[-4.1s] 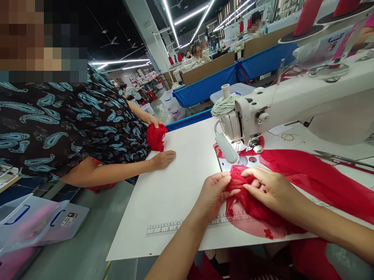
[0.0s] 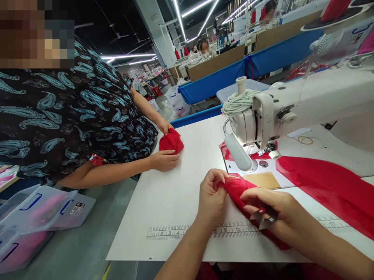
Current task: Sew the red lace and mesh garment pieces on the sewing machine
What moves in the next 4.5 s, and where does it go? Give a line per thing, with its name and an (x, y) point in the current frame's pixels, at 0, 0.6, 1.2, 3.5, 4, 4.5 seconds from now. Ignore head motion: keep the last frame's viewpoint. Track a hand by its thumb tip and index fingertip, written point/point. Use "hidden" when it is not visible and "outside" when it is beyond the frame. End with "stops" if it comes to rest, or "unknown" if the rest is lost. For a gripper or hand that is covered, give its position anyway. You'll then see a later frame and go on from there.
red lace and mesh cup piece: (248, 198) (259, 213) (260, 213) hidden hidden hidden
linked red lace and mesh pieces: (330, 187) (330, 187) (330, 187) (330, 187) (349, 195) (325, 198)
red-handled thread snips: (266, 216) (251, 185) (265, 187) outside stops
left hand: (235, 182)/(223, 185) (239, 181)/(221, 186) (237, 183)/(223, 181) (173, 193)/(173, 183) (225, 150)/(233, 148) (215, 155)/(209, 165)
right hand: (247, 207)/(249, 216) (252, 188)/(246, 192) (251, 194)/(245, 185) unknown

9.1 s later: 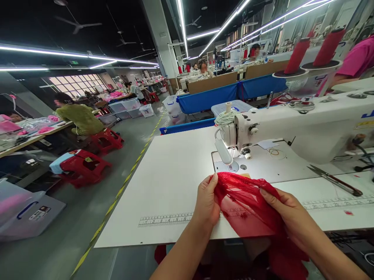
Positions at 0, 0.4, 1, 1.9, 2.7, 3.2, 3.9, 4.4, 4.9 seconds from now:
linked red lace and mesh pieces: (248, 205) (240, 204) (233, 208) (229, 205) (224, 195) (200, 205) (241, 214) (242, 203) (242, 203)
left hand: (224, 170)/(221, 179) (216, 169)/(220, 175) (207, 167)/(205, 177) (221, 176)/(220, 180) (207, 162)/(205, 170) (193, 153)/(188, 159) (250, 205)/(247, 190) (229, 175)/(228, 177) (232, 175)/(229, 181)
right hand: (259, 191)/(248, 189) (249, 189)/(237, 191) (243, 194)/(229, 192) (229, 182)/(218, 187) (233, 209)/(235, 218) unknown

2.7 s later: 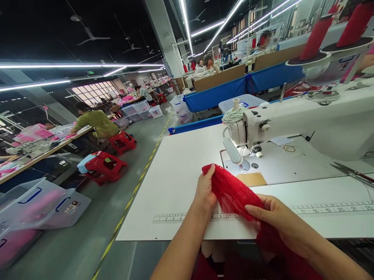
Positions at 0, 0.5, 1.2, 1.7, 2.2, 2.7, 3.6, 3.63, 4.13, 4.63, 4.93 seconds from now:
linked red lace and mesh pieces: (235, 194) (210, 204) (254, 214) (254, 203) (254, 203) (255, 201) (255, 202) stops
left hand: (215, 160)/(214, 168) (201, 152)/(197, 158) (263, 205)/(260, 189) (240, 174)/(238, 176) (243, 174)/(239, 180) (243, 175)/(238, 174) (238, 171)/(234, 177) (238, 173)/(235, 177) (236, 178)/(238, 182) (242, 174)/(232, 182) (239, 172)/(231, 181)

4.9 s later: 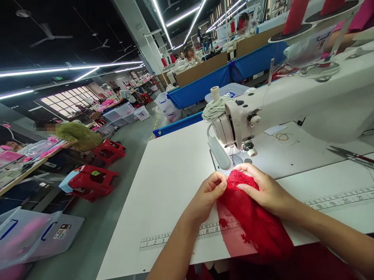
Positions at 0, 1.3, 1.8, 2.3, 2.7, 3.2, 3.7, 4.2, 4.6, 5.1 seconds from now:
linked red lace and mesh pieces: (252, 218) (218, 197) (228, 217) (232, 218) (231, 217) (230, 218) (233, 221) stops
red-handled thread snips: (353, 156) hidden hidden (299, 177) (250, 179) (258, 182) (252, 188) (249, 192) (246, 183) (240, 185)
left hand: (230, 180)/(224, 189) (201, 168)/(189, 153) (221, 182)/(221, 170) (226, 181)/(226, 176) (225, 180)/(226, 175) (227, 183)/(227, 179) (229, 185)/(231, 186) (225, 180)/(224, 187) (221, 177)/(221, 183) (222, 178)/(222, 185)
right hand: (238, 183)/(233, 175) (264, 126)/(270, 133) unknown

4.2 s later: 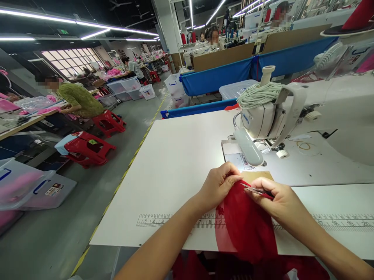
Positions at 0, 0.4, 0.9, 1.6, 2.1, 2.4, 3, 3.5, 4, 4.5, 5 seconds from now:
linked red lace and mesh pieces: (245, 220) (245, 218) (245, 218) (243, 219) (245, 226) (244, 218) (232, 202) stops
red-handled thread snips: (259, 192) (259, 183) (253, 183) (256, 195) (254, 198) (340, 173) hidden hidden (373, 179) stops
small white paper piece: hidden hidden hidden hidden hidden hidden hidden hidden (265, 169) (251, 166) (250, 164)
left hand: (242, 175)/(238, 182) (238, 171)/(235, 177) (238, 173)/(235, 179) (233, 163)/(230, 171) (247, 182)/(235, 188) (237, 168)/(230, 176) (225, 155)/(217, 158) (225, 155)/(219, 158) (220, 156)/(219, 161) stops
right hand: (246, 190)/(248, 199) (257, 184)/(248, 183) (252, 183)/(249, 194) (249, 196)/(248, 200) (262, 195)/(254, 193) (330, 177)/(324, 173) (298, 123)/(294, 123) (299, 120)/(292, 126) (268, 165)/(263, 163) (265, 177)/(250, 169) (259, 172)/(245, 164)

